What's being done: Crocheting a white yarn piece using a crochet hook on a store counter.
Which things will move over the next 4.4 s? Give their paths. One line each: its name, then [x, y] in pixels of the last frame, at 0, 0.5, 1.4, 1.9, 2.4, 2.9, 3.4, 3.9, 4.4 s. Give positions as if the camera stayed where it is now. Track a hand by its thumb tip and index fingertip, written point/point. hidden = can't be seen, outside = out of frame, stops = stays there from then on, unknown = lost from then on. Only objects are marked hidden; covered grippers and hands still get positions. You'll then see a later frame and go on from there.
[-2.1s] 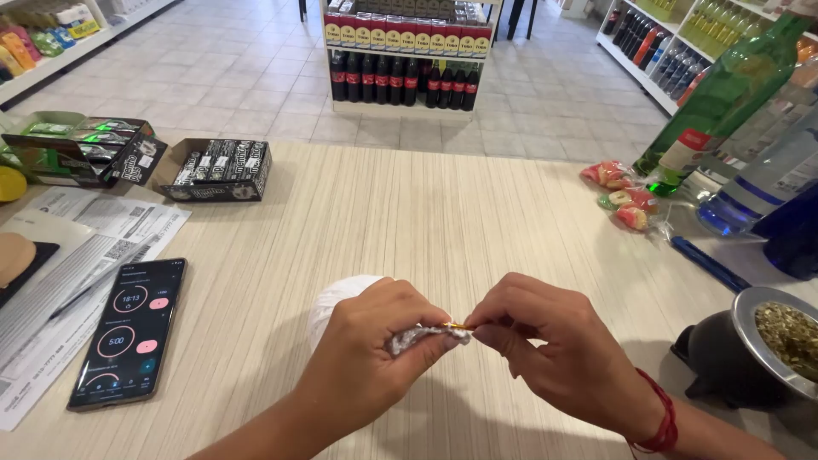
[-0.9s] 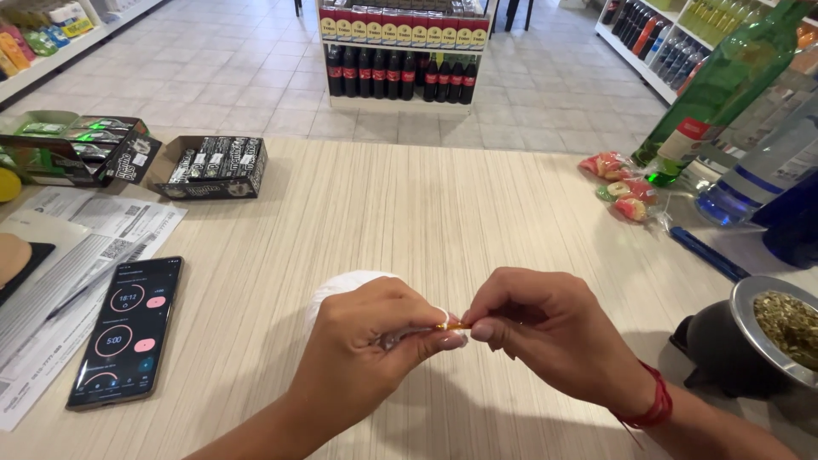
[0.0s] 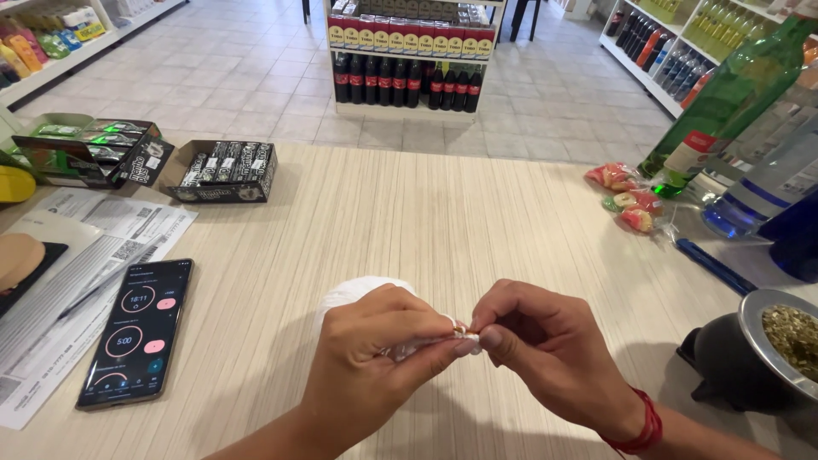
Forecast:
gold crochet hook: [463, 331] [464, 329] [461, 321] [461, 324] [462, 324] [485, 332] [470, 319] [484, 324] [463, 317]
white crocheted piece: [447, 341] [451, 344] [451, 325] [453, 325] [454, 326] [454, 326] [465, 330] [467, 329] [446, 315]
left hand: [471, 345]/[458, 345] [469, 344]/[464, 340] [448, 312]/[445, 319] [447, 310]/[444, 317] [448, 311]/[446, 317] [451, 314]/[448, 320] [456, 323]/[448, 322] [452, 319]/[449, 314] [437, 298]/[439, 283]
right hand: [481, 331]/[479, 337] [474, 332]/[480, 337] [462, 328]/[470, 336] [459, 330]/[480, 308] [449, 342]/[460, 321] [507, 320]/[452, 285] [488, 317]/[474, 322] [478, 331]/[460, 306] [479, 330]/[458, 312]

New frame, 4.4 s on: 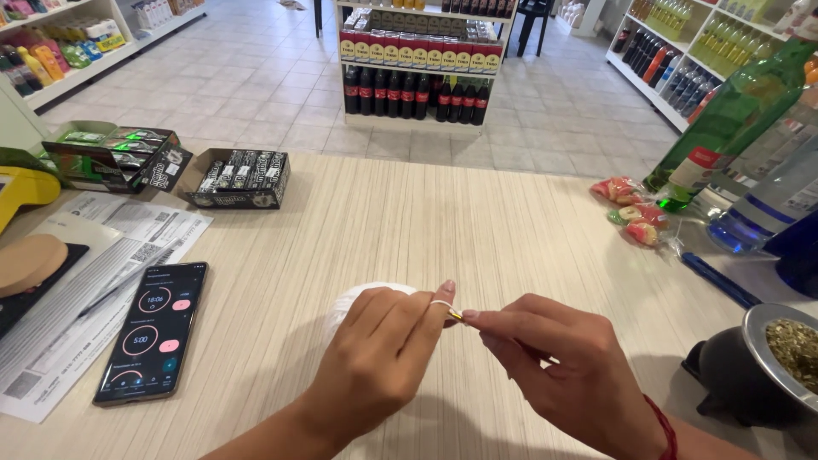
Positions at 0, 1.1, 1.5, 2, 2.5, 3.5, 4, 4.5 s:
gold crochet hook: [470, 322] [475, 314] [481, 312] [493, 334] [476, 346] [472, 317] [483, 316] [493, 334]
white crocheted piece: [454, 319] [449, 332] [451, 337] [460, 366] [469, 374] [462, 345] [459, 351] [461, 374]
left hand: [445, 303]/[448, 289] [466, 331]/[461, 328] [465, 332]/[462, 330] [463, 349]/[461, 356] [460, 357]/[477, 359] [462, 333]/[465, 330] [458, 333]/[463, 336] [457, 350]/[466, 357]
right hand: [485, 335]/[465, 316] [493, 323]/[489, 315] [522, 315]/[496, 316] [523, 340]/[511, 332] [503, 348]/[462, 339] [496, 331]/[480, 314] [539, 317]/[497, 312] [536, 316]/[505, 327]

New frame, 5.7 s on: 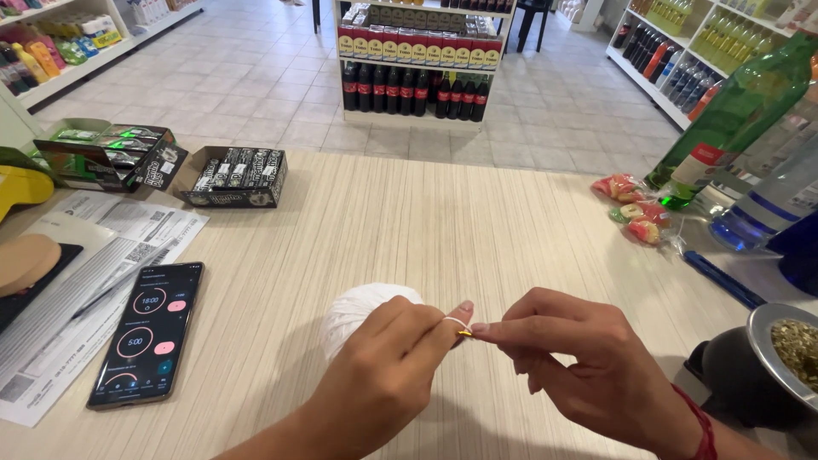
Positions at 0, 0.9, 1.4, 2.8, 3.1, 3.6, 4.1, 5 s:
gold crochet hook: [473, 333] [480, 323] [487, 326] [511, 343] [511, 349] [502, 399] [488, 418] [500, 397]
white crocheted piece: [460, 339] [463, 326] [464, 318] [457, 385] [457, 390] [458, 445] [456, 450] [475, 438]
left hand: [468, 324]/[453, 334] [443, 306]/[454, 286] [461, 317]/[458, 298] [459, 365]/[469, 363] [461, 367]/[471, 377] [469, 430]/[475, 430] [466, 434]/[474, 439] [480, 412]/[477, 424]
right hand: [533, 348]/[477, 335] [499, 336]/[468, 319] [494, 338]/[472, 317] [548, 353]/[527, 337] [568, 358]/[527, 341] [534, 357]/[503, 388] [515, 368]/[485, 409] [522, 395]/[484, 387]

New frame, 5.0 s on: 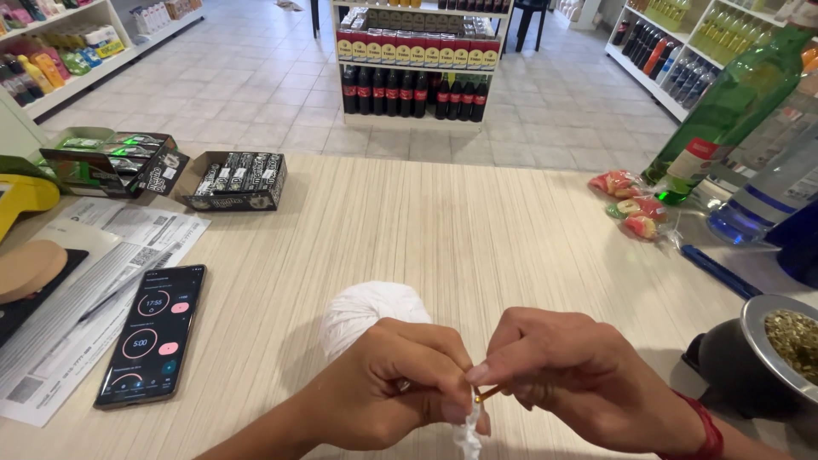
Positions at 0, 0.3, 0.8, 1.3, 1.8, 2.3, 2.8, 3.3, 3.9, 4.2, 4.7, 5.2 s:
gold crochet hook: [489, 392] [479, 386] [469, 341] [479, 320] [482, 312] [488, 316] [494, 340] [479, 410] [481, 384] [473, 358] [478, 326] [483, 315]
white crocheted piece: [468, 433] [467, 410] [461, 360] [455, 313] [462, 343] [454, 356] [443, 380] [444, 440] [467, 423] [472, 363] [464, 342] [457, 322]
left hand: [472, 408]/[470, 419] [458, 384]/[470, 387] [457, 326]/[452, 321] [440, 309]/[449, 284] [453, 334]/[464, 319] [448, 336]/[459, 340] [450, 360]/[458, 366] [456, 425]/[458, 433] [470, 398]/[467, 410] [444, 340]/[455, 358] [437, 302]/[448, 288] [458, 319]/[451, 316]
right hand: [511, 390]/[474, 382] [520, 382]/[467, 373] [527, 346]/[471, 337] [492, 329]/[463, 313] [522, 312]/[490, 307] [538, 312]/[502, 311] [559, 325]/[509, 329] [518, 378]/[476, 400] [534, 382]/[478, 373] [539, 368]/[478, 351] [500, 333]/[465, 321] [502, 324]/[473, 304]

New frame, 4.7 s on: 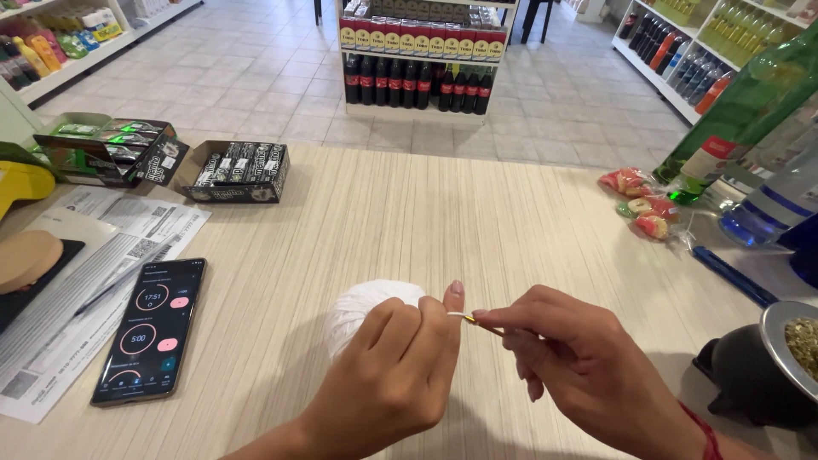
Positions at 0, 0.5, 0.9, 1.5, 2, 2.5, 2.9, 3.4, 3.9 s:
gold crochet hook: [486, 327] [492, 316] [490, 311] [497, 317] [507, 336] [508, 383] [498, 368] [477, 354] [479, 327]
white crocheted piece: [472, 345] [464, 324] [466, 338] [466, 364] [450, 384] [461, 431] [486, 408] [486, 364] hidden
left hand: [444, 302]/[456, 288] [466, 321]/[459, 318] [450, 328]/[468, 324] [459, 346]/[472, 353] [454, 359]/[463, 368] [471, 410]/[473, 420] [476, 386]/[484, 396] [467, 358]/[474, 354] [459, 307]/[457, 307]
right hand: [508, 335]/[473, 322] [511, 326]/[481, 305] [535, 310]/[504, 307] [554, 316]/[513, 315] [562, 334]/[522, 326] [537, 353]/[509, 373] [540, 370]/[492, 358] [510, 363]/[480, 342] [521, 346]/[489, 325]

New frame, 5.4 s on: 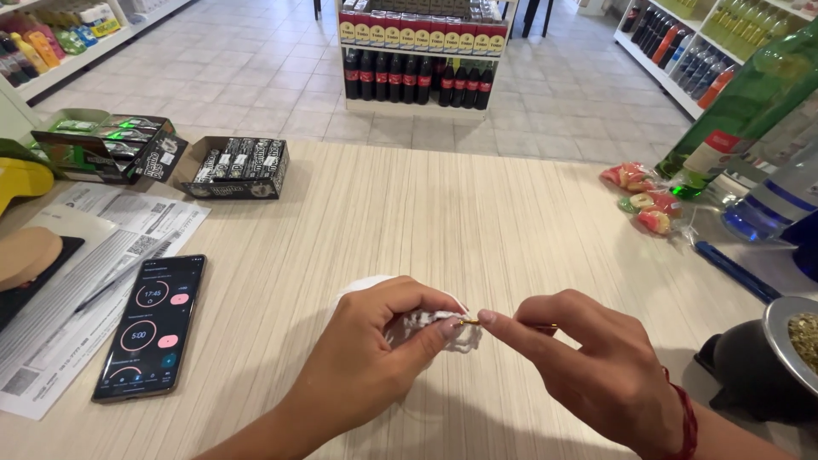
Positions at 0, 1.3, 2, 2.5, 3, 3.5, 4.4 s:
white crocheted piece: [444, 330] [447, 325] [453, 326] [452, 321] [474, 324] [454, 327] [463, 343]
left hand: [456, 325]/[464, 319] [451, 325]/[464, 312] [461, 328]/[463, 311] [454, 322]/[466, 303] [469, 329]/[464, 325] [457, 323]/[447, 327] [454, 329]/[468, 336]
right hand: [527, 323]/[490, 315] [533, 321]/[499, 310] [529, 323]/[495, 312] [522, 324]/[493, 308] [499, 327]/[491, 319] [535, 327]/[501, 315] [531, 313]/[507, 322]

